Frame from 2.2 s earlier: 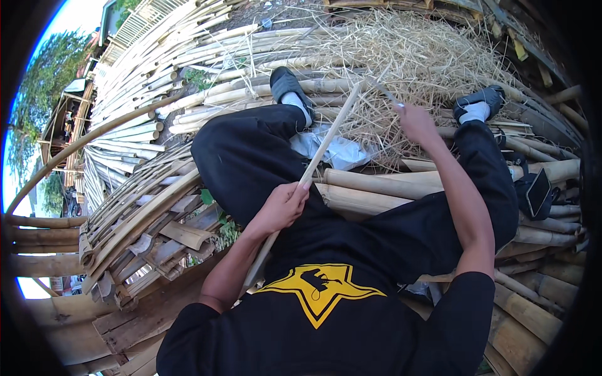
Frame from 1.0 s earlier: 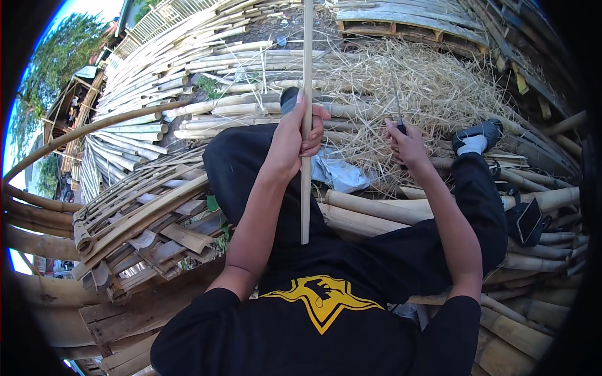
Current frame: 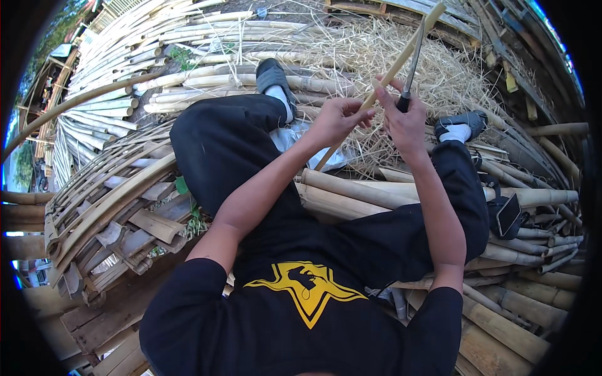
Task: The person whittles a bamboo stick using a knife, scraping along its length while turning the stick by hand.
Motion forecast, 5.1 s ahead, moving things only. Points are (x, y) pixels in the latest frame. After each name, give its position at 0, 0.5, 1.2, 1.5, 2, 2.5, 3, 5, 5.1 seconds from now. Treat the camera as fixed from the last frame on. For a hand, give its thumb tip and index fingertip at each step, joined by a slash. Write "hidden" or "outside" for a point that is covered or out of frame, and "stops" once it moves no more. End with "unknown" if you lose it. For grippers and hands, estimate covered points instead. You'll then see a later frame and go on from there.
thin bamboo stick: (373, 97) (378, 100) (372, 106) (371, 106) (373, 106) (359, 103) (340, 80) (329, 106) (330, 106)
black-handled knife: (411, 75) (399, 85) (393, 87) (390, 88) (390, 87) (374, 96) (353, 92) (332, 119) (331, 119)
left hand: (373, 110)/(373, 117) (280, 299)/(339, 266) outside/(235, 375) (238, 363)/(236, 363) (280, 308)/(277, 326) (368, 55)/(337, 31) (302, 21)/(329, 33) (297, 57)/(298, 89) (299, 58)/(299, 90)
right hand: (380, 90)/(379, 85) (375, 97)/(376, 100) (369, 100)/(371, 104) (368, 100)/(369, 102) (366, 101)/(369, 105) (351, 112)/(361, 115) (347, 114)/(356, 107) (333, 126)/(334, 142) (332, 125)/(332, 143)

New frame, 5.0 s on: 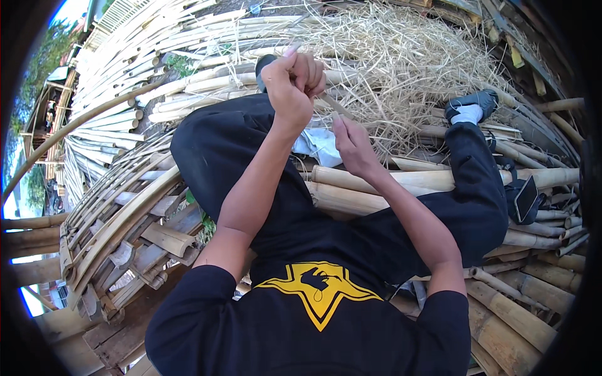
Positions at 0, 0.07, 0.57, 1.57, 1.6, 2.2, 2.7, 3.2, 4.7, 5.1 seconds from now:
thin bamboo stick: (329, 100) (330, 100) (334, 103) (333, 102) (332, 104) (333, 106) (334, 107) (329, 106) (347, 104) (283, 82)
black-handled knife: (337, 111) (335, 111) (341, 108) (341, 110) (341, 112) (343, 112) (341, 110) (344, 115) (337, 105) (351, 103)
left hand: (287, 51)/(294, 86) (290, 51)/(296, 86) (300, 59)/(302, 91) (299, 59)/(300, 90) (300, 59)/(301, 91) (300, 57)/(296, 87) (310, 61)/(303, 89) (305, 60)/(299, 89) (276, 57)/(311, 95) unknown
right hand: (338, 119)/(341, 135) (337, 118)/(338, 136) (342, 121)/(345, 138) (344, 120)/(346, 137) (345, 120)/(345, 138) (346, 119)/(351, 138) (346, 112)/(347, 133) (350, 125)/(355, 140) (342, 113)/(343, 127) (356, 115)/(357, 124)

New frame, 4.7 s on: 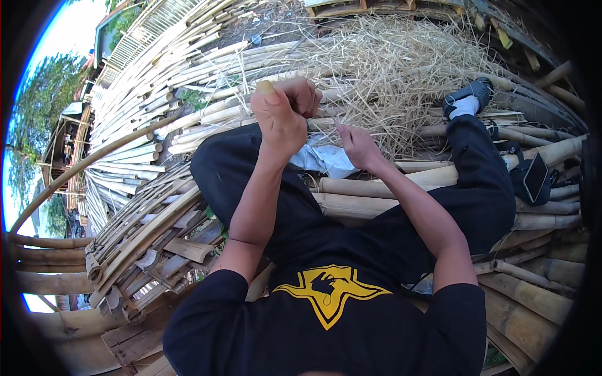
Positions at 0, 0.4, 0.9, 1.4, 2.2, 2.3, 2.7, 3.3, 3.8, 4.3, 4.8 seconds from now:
thin bamboo stick: (320, 113) (256, 103) (210, 96) (286, 116) (385, 127) (385, 127) (348, 108) (353, 107) (359, 114) (361, 146) (335, 166)
black-handled knife: (335, 120) (350, 117) (350, 112) (397, 89) (451, 71) (444, 69) (385, 74) (357, 113) (371, 120) (396, 97) (462, 66)
left hand: (254, 86)/(295, 112) (68, 154)/(156, 125) (62, 193)/(112, 153) (154, 151)/(191, 168) (345, 182)/(351, 176) (349, 177)/(351, 182) (339, 133)/(344, 143) (347, 120)/(355, 128) (358, 127)/(361, 138) (359, 159)/(362, 169) (333, 189)/(335, 201)
right hand: (340, 126)/(344, 139) (356, 127)/(359, 135) (353, 117)/(358, 138) (385, 83)/(379, 95) (429, 67)/(433, 78) (424, 68)/(428, 79) (385, 91)/(395, 106) (369, 125)/(380, 128) (382, 128)/(390, 129) (407, 103)/(416, 102) (465, 80)/(474, 83)

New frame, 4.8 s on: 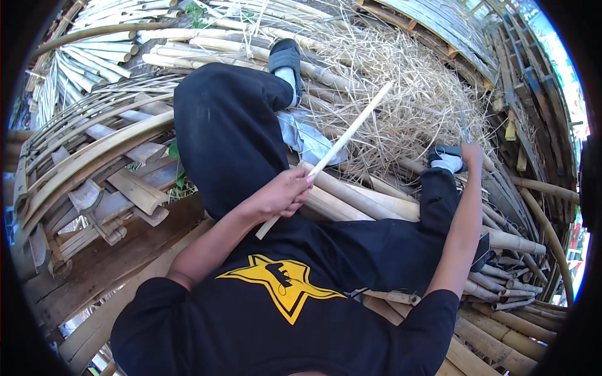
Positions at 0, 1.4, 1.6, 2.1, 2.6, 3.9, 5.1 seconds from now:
thin bamboo stick: (328, 157) (340, 171) (330, 180) (338, 134) (342, 144) (348, 126) (328, 120)
black-handled knife: (465, 130) (394, 124) (400, 126) (377, 104) (349, 137) (341, 132) (376, 99)
left hand: (316, 178)/(312, 190) (328, 181)/(327, 189) (316, 195)/(315, 204) (326, 145)/(328, 157) (333, 151)/(332, 165) (330, 145)/(326, 145) (314, 142)/(308, 152)
right hand: (461, 141)/(466, 148) (405, 139)/(413, 141) (415, 141)/(420, 143) (381, 123)/(391, 134) (364, 144)/(369, 148) (357, 149)/(362, 150) (380, 116)/(385, 123)

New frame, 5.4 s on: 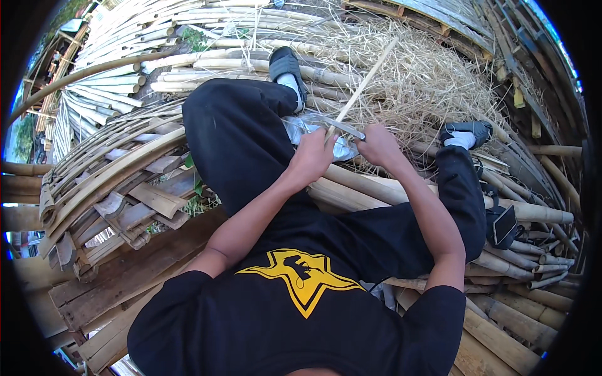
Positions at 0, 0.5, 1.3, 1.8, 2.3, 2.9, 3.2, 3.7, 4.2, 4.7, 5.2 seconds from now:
thin bamboo stick: (340, 118) (341, 132) (312, 152) (329, 119) (326, 161) (328, 127) (330, 134) (314, 158) (329, 128) (326, 153) (317, 139)
black-handled knife: (346, 129) (342, 136) (432, 105) (335, 118) (399, 114) (346, 108) (336, 131) (429, 118) (340, 115) (352, 125) (393, 94)
left hand: (337, 135)/(327, 141) (325, 150)/(324, 148) (296, 178)/(288, 184) (316, 142)/(308, 150) (307, 182)/(299, 187) (315, 148)/(310, 155) (317, 149)/(310, 153) (292, 188)/(285, 190) (319, 142)/(318, 159) (321, 165)/(318, 180) (307, 160)/(306, 174)
right hand: (359, 141)/(368, 144) (361, 148)/(368, 146) (432, 119)/(436, 124) (350, 134)/(358, 134) (405, 128)/(410, 131) (363, 127)/(368, 128) (353, 147)/(358, 146) (426, 127)/(429, 134) (358, 130)/(366, 131) (371, 134)/(377, 133) (401, 115)/(406, 120)

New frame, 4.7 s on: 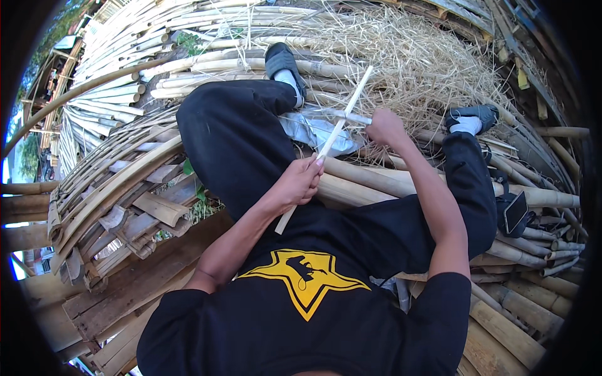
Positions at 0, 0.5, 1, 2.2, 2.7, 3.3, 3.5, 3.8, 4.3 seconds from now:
thin bamboo stick: (325, 149) (314, 136) (331, 133) (364, 114) (361, 102) (357, 151) (342, 155) (334, 140) (340, 104)
black-handled knife: (352, 117) (392, 82) (345, 119) (405, 71) (356, 116) (417, 98) (422, 95) (451, 99) (342, 118)
left hand: (321, 162)/(318, 178) (306, 158)/(306, 173) (322, 151)/(318, 161) (350, 144)/(343, 166) (351, 128)/(343, 136) (339, 177)/(331, 186) (320, 189)/(311, 199) (313, 173)/(307, 189) (328, 132)/(332, 145)
right hand: (372, 124)/(379, 123) (402, 102)/(407, 107) (363, 132)/(370, 131) (390, 70)/(384, 86) (371, 128)/(381, 130) (427, 113)/(434, 114) (433, 114)/(440, 116) (444, 100)/(446, 111) (356, 129)/(369, 135)

